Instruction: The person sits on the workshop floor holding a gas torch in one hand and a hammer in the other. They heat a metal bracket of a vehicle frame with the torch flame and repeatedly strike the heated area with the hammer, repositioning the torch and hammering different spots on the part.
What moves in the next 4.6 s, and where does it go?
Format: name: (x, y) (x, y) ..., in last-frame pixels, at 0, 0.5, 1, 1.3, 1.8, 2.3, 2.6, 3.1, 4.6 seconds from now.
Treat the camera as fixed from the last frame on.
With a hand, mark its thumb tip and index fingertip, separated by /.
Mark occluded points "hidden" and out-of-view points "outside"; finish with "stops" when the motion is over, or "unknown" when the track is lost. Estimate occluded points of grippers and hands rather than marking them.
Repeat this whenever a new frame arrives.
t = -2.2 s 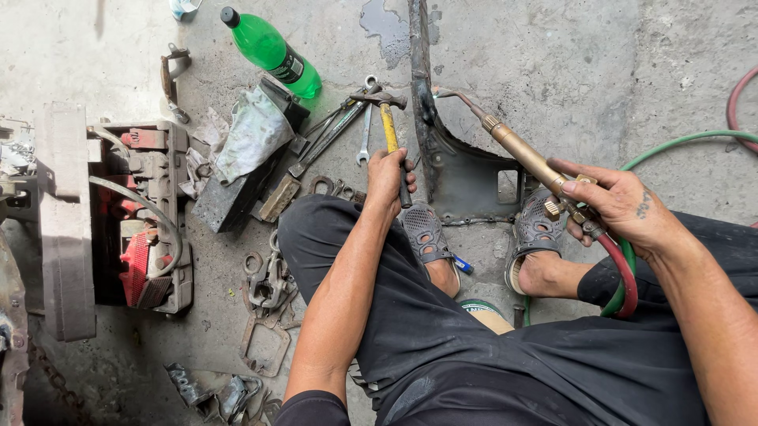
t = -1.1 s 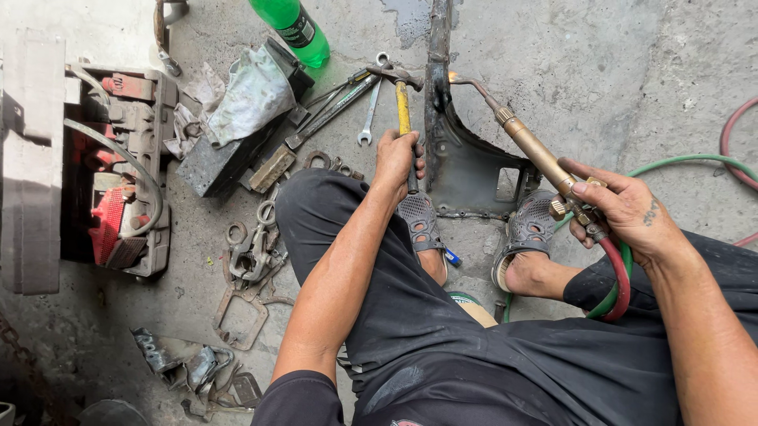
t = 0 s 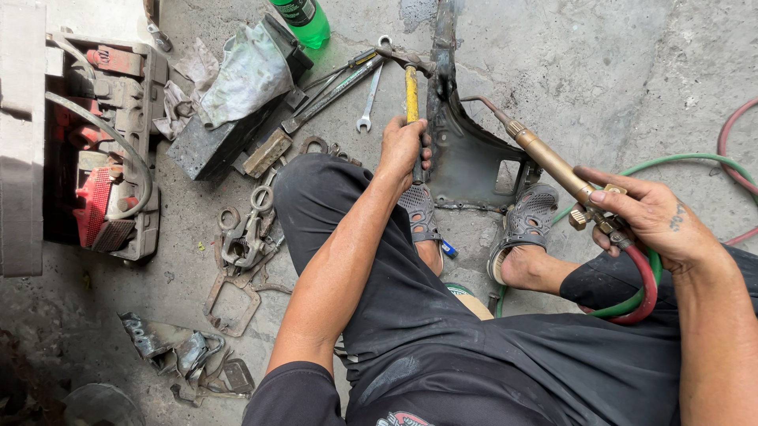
yellow-handled hammer: (412, 106) (405, 115) (412, 111) (419, 92) (420, 95) (424, 102) (432, 104) (414, 126) (446, 141)
brass gas torch with hoses: (552, 163) (548, 180) (557, 168) (551, 167) (542, 187) (536, 183) (546, 176) (550, 152) (547, 138)
left hand: (423, 122)/(422, 123) (415, 126)/(413, 129) (419, 124)/(417, 130) (425, 104)/(425, 110) (425, 107)/(426, 108) (428, 113)/(430, 116) (436, 114)/(436, 116) (421, 133)/(420, 137) (453, 140)/(460, 151)
right hand: (591, 195)/(576, 174) (581, 202)/(567, 186) (587, 200)/(575, 182) (587, 213)/(579, 195) (581, 241)/(569, 211) (569, 233)/(559, 208) (573, 220)/(566, 199) (567, 185)/(559, 167) (588, 166)/(577, 149)

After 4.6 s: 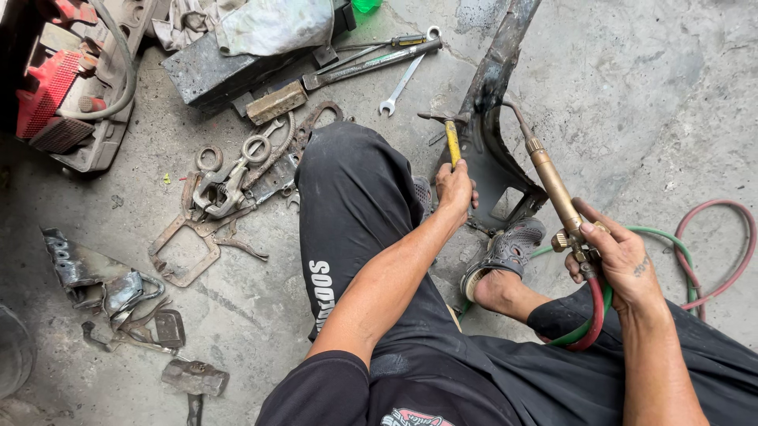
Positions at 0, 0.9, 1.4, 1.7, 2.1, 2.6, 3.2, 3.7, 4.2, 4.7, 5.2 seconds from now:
yellow-handled hammer: (455, 154) (464, 137) (464, 141) (461, 146) (456, 149) (453, 152) (456, 151) (461, 149) (463, 149) (462, 146) (462, 143)
brass gas torch with hoses: (554, 187) (574, 170) (575, 173) (572, 179) (567, 179) (563, 180) (560, 175) (558, 172) (559, 172) (555, 174) (560, 182)
left hand: (462, 155)/(465, 168) (469, 143)/(473, 155) (468, 144)/(475, 151) (462, 147)/(471, 155) (455, 150)/(463, 157) (453, 153)/(461, 160) (458, 150)/(465, 158) (462, 151)/(470, 158) stops
right hand: (583, 225)/(574, 204) (603, 215)/(592, 190) (601, 217)/(591, 192) (590, 221)/(580, 196) (576, 214)/(569, 190) (567, 212)/(563, 188) (574, 210)/(564, 189) (570, 209)/(563, 187) (567, 212)/(563, 189) (562, 214)/(560, 190) (575, 222)/(571, 198)

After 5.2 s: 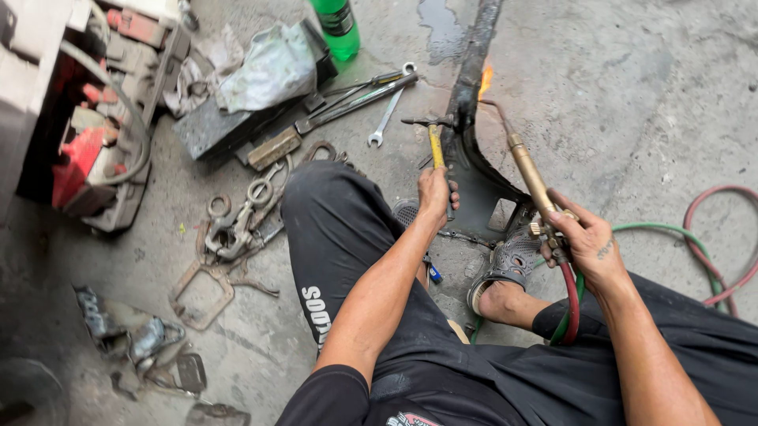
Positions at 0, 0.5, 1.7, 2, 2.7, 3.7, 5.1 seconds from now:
yellow-handled hammer: (438, 159) (442, 153) (436, 161) (432, 151) (407, 125) (449, 145) (445, 158)
brass gas torch with hoses: (532, 180) (531, 180) (531, 181) (532, 182) (536, 179) (538, 187) (550, 207)
left hand: (443, 164)/(448, 166) (448, 156)/(454, 166) (433, 166)/(442, 171) (428, 153)/(438, 159) (409, 131)/(420, 136) (439, 146)/(445, 158) (446, 165)/(453, 176)
right hand: (552, 216)/(547, 194) (560, 213)/(557, 193) (537, 223)/(538, 197) (533, 223)/(534, 197) (548, 217)/(547, 195) (552, 228)/(550, 206) (580, 250)/(572, 226)

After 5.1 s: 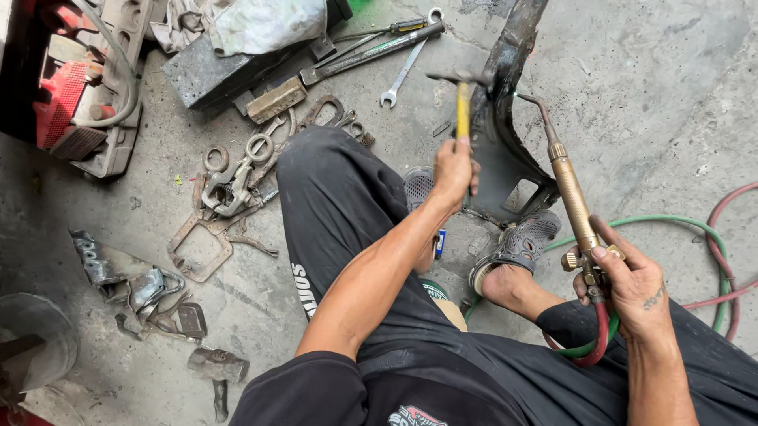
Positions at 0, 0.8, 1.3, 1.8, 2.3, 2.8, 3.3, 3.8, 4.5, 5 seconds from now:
yellow-handled hammer: (463, 128) (458, 131) (418, 116) (449, 136) (483, 170) (489, 195) (453, 154) (425, 141) (465, 118) (471, 98)
brass gas torch with hoses: (573, 199) (572, 199) (569, 199) (569, 211) (593, 217) (581, 219) (580, 211) (579, 208) (583, 198) (592, 188)
left hand: (463, 136)/(470, 149) (460, 134)/(468, 149) (435, 120)/(445, 132) (458, 140)/(464, 153) (481, 158)/(486, 174) (490, 189)/(496, 203) (459, 156)/(468, 171) (440, 145)/(454, 154) (470, 132)/(467, 145) (477, 114)/(464, 115)
right hand: (598, 250)/(593, 221) (595, 254)/(588, 226) (593, 249)/(585, 222) (600, 254)/(590, 230) (614, 266)/(608, 241) (608, 264)/(600, 239) (605, 258)/(597, 232) (604, 258)/(596, 232) (606, 249)/(600, 223) (609, 243)/(606, 216)

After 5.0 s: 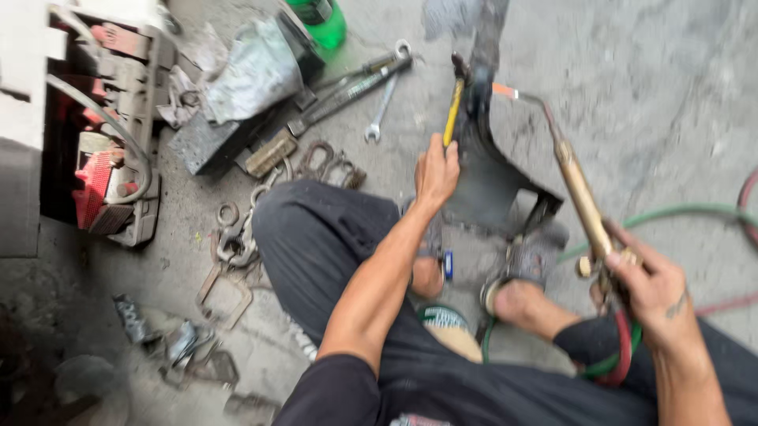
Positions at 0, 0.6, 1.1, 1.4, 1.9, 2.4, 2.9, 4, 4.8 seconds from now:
yellow-handled hammer: (450, 125) (444, 102) (440, 112) (438, 112) (434, 129) (405, 145) (414, 144) (411, 125) (408, 113)
brass gas torch with hoses: (583, 199) (583, 198) (579, 203) (579, 201) (569, 213) (576, 220) (574, 212) (561, 193) (570, 196)
left hand: (459, 140)/(447, 143) (442, 125)/(438, 130) (445, 134)/(438, 138) (440, 135)/(433, 141) (441, 153)/(436, 162) (405, 154)/(428, 165) (420, 129)/(425, 155) (412, 131)/(423, 150) (408, 113)/(419, 135)
right hand: (610, 256)/(605, 225) (607, 255)/(602, 226) (607, 255)/(602, 225) (605, 254)/(598, 223) (592, 265)/(585, 238) (583, 268)/(578, 239) (586, 265)/(580, 233) (580, 242)/(576, 214) (570, 242)/(571, 209)

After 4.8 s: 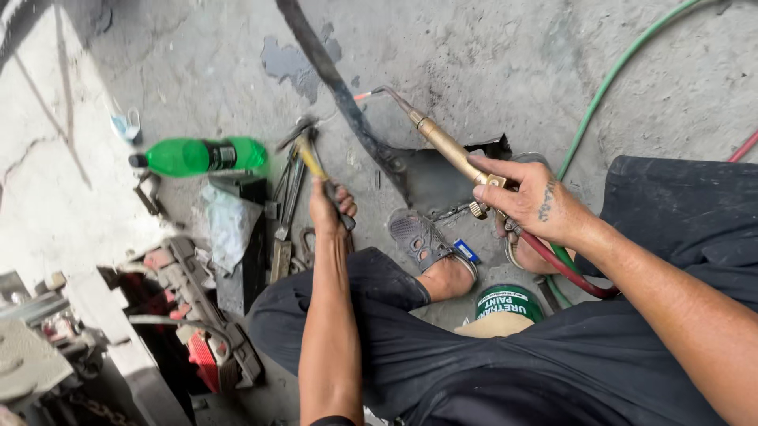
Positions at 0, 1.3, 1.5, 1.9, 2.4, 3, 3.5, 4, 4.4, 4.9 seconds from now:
yellow-handled hammer: (319, 173) (344, 187) (384, 170) (406, 181) (399, 195) (399, 218) (425, 173) (406, 178) (396, 178) (381, 187)
brass gas torch with hoses: (452, 151) (470, 157) (473, 165) (480, 160) (487, 167) (495, 174) (499, 177) (490, 170) (483, 167) (477, 163)
left hand: (320, 172)/(341, 180) (348, 178)/(374, 177) (382, 172)/(404, 182) (401, 183)/(426, 191) (405, 191)/(426, 198) (401, 201)/(421, 192) (410, 187)/(434, 188) (405, 181)/(429, 187) (398, 174)/(418, 186) (386, 177)/(419, 187)
right hand: (479, 192)/(471, 157) (511, 186)/(505, 153) (514, 189)/(506, 160) (527, 192)/(519, 163) (527, 190)/(520, 159) (539, 202)/(530, 171) (546, 200)/(534, 175) (540, 198)/(527, 173) (531, 193)/(519, 169) (526, 190)/(516, 162)

